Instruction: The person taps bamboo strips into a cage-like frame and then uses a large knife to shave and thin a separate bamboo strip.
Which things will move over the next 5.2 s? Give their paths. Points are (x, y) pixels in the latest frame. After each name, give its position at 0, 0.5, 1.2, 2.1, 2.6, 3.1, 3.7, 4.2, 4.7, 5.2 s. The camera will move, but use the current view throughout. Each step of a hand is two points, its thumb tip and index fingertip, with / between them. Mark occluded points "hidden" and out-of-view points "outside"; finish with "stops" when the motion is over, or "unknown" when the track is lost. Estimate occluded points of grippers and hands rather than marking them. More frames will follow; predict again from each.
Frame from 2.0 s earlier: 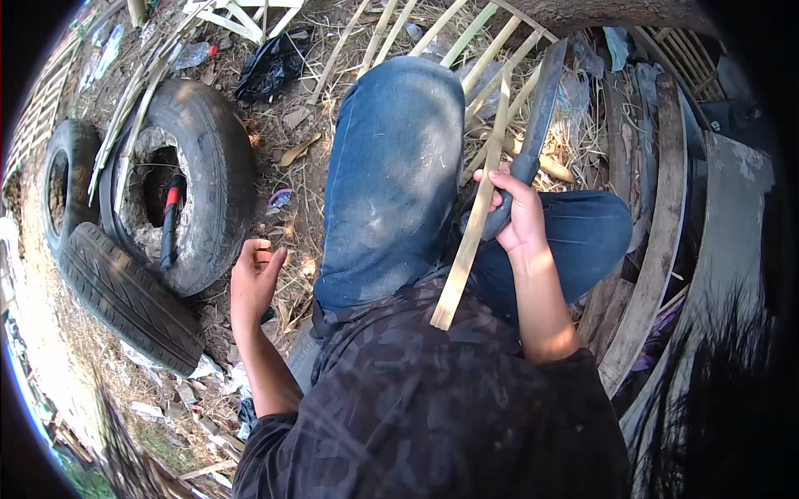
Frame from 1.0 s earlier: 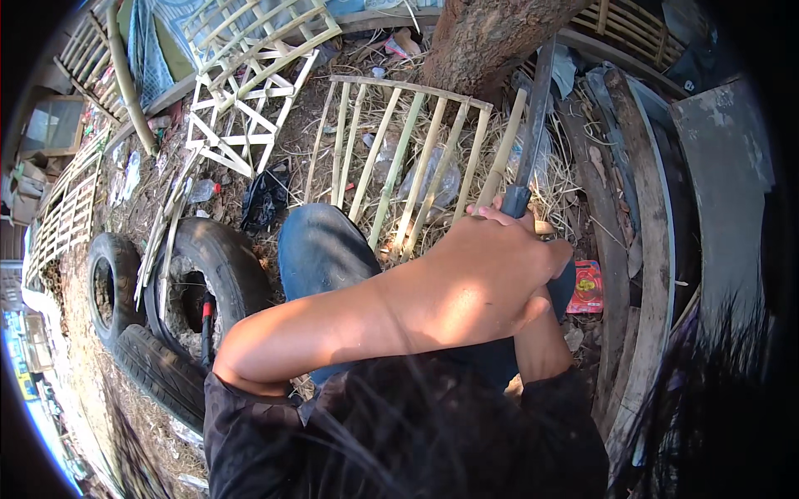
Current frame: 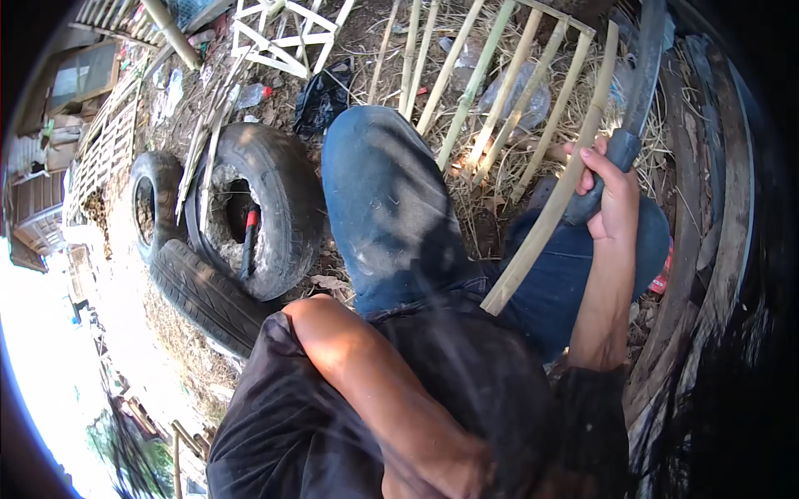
large knife with dark handle: (634, 112) (628, 116) (672, 112) (382, 149) (445, 43) (395, 139) outside outside outside (564, 4)
single flat bamboo strip: (569, 181) (563, 169) (627, 90) (463, 69) (448, 73) (444, 72) (436, 69) (468, 29) (483, 29) (513, 54)
left hand: (445, 489)/(481, 462) (422, 429)/(459, 399) (522, 208)/(505, 240) (412, 191)/(404, 238) (405, 195)/(399, 238) (399, 191)/(396, 238) (388, 185)/(387, 237) (414, 177)/(420, 209) (538, 167)/(530, 166) (547, 200)/(551, 205)
right hand: (587, 151)/(596, 151) (575, 154)/(588, 157) (578, 169)/(598, 170) (449, 187)/(489, 153) (510, 99)/(545, 91) (460, 166)/(499, 135) (585, 51)/(617, 69) (538, 80)/(560, 95) (517, 96)/(532, 93) (527, 98)/(540, 83)

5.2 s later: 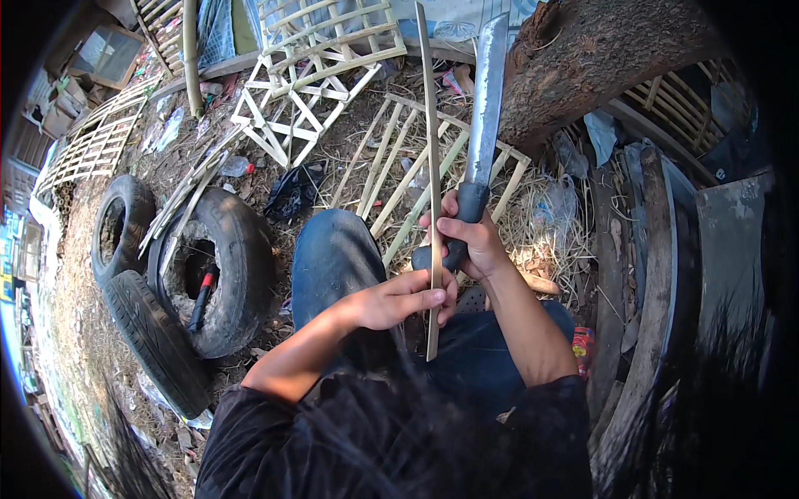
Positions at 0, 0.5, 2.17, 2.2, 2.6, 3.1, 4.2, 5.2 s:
large knife with dark handle: (481, 150) (492, 140) (320, 242) (318, 241) (312, 246) (338, 246) (348, 220) (327, 251)
single flat bamboo strip: (434, 190) (442, 189) (362, 237) (360, 236) (359, 231) (362, 228) (373, 218) (362, 212)
left hand: (445, 294)/(449, 299) (405, 325)/(415, 308) (324, 282)/(304, 284) (324, 281)/(304, 287) (318, 285)/(304, 318) (323, 283)/(314, 313) (326, 285)/(315, 309) (306, 271)/(289, 305)
right hand: (439, 222)/(453, 210) (437, 219)/(458, 209) (364, 280)/(393, 254) (364, 280)/(393, 254) (362, 283)/(393, 256) (386, 270)/(420, 243) (396, 258)/(430, 236) (375, 273)/(412, 249)

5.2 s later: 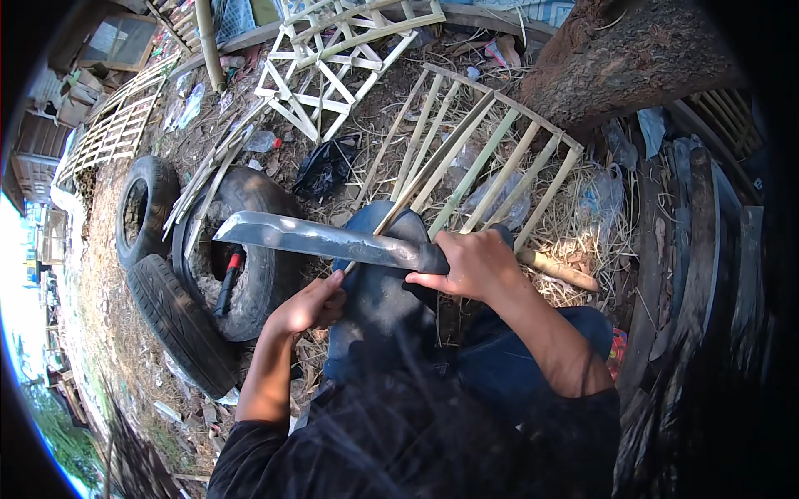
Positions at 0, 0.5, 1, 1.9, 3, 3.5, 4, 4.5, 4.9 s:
large knife with dark handle: (362, 248) (474, 109) (502, 102) (428, 199) (386, 238) (462, 171) (660, 108) (675, 116) (673, 115)
single flat bamboo strip: (402, 202) (399, 204) (418, 209) (421, 225) (414, 211) (418, 225) (420, 223) (429, 259) (427, 235)
left hand: (338, 270)/(319, 304) (339, 271)/(322, 305) (358, 294)/(344, 322) (365, 299)/(355, 306) (361, 306)/(347, 310) (361, 303)/(348, 308) (361, 312)/(343, 314) (381, 331)/(357, 315) (365, 290)/(359, 267)
right hand: (416, 276)/(458, 249) (521, 186)/(553, 189) (525, 196)/(545, 203) (486, 240)/(521, 217) (437, 275)/(475, 249) (505, 228)/(540, 211) (646, 177)/(656, 193) (663, 191)/(657, 215) (661, 183)/(654, 213)

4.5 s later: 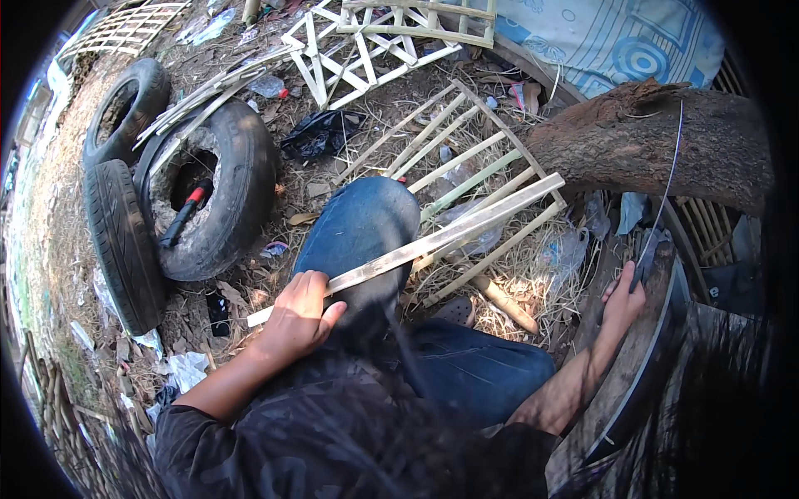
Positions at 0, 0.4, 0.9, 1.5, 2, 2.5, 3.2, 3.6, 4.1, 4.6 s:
large knife with dark handle: (663, 206) (662, 204) (630, 272) hidden hidden hidden hidden hidden hidden hidden
single flat bamboo strip: (412, 251) (433, 225) (496, 229) (543, 256) (598, 309) (605, 329) (620, 359) (577, 283) (506, 230) (461, 185)
left hand: (344, 308)/(324, 284) (353, 260)/(356, 234) (413, 268)/(414, 258) (463, 287)/(464, 294) (570, 334)/(573, 338) (588, 335)/(584, 333) (518, 341)/(537, 323) (454, 211)/(461, 191) (432, 220)/(438, 203) (400, 199)/(410, 185)
right hand: (631, 260)/(618, 279) (631, 253)/(616, 276) (599, 319)/(591, 327) (486, 384)/(487, 390) (538, 375)/(566, 350) (548, 378)/(544, 364) (546, 389)/(551, 377) (488, 336)/(495, 329) (435, 294)/(440, 290) (405, 222)/(409, 222)

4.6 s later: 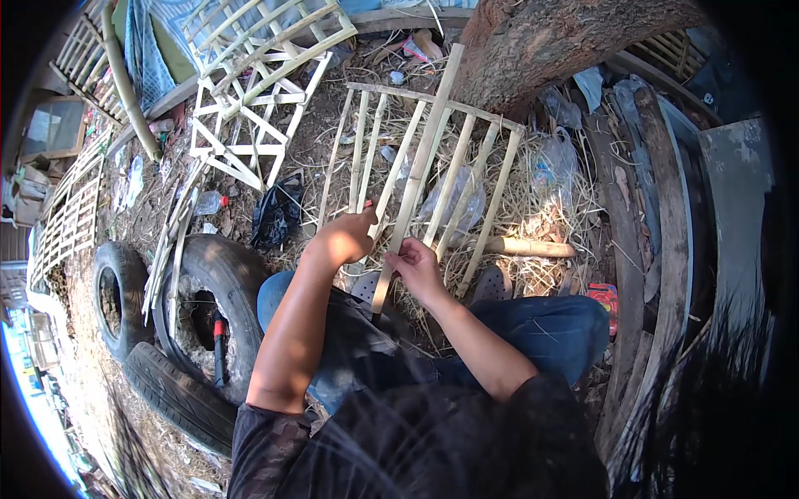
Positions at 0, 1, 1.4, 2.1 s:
single flat bamboo strip: (413, 187) (543, 224) (539, 213) (539, 213)
comb-like bamboo slat frame: (416, 185) (416, 185) (420, 184) (417, 215)
left hand: (369, 238)/(371, 218) (330, 229)/(331, 219) (361, 232)/(349, 223) (342, 264)/(334, 256)
right hand: (387, 255)/(391, 251) (505, 224)/(528, 220) (442, 241)/(458, 233) (495, 257)/(495, 268)

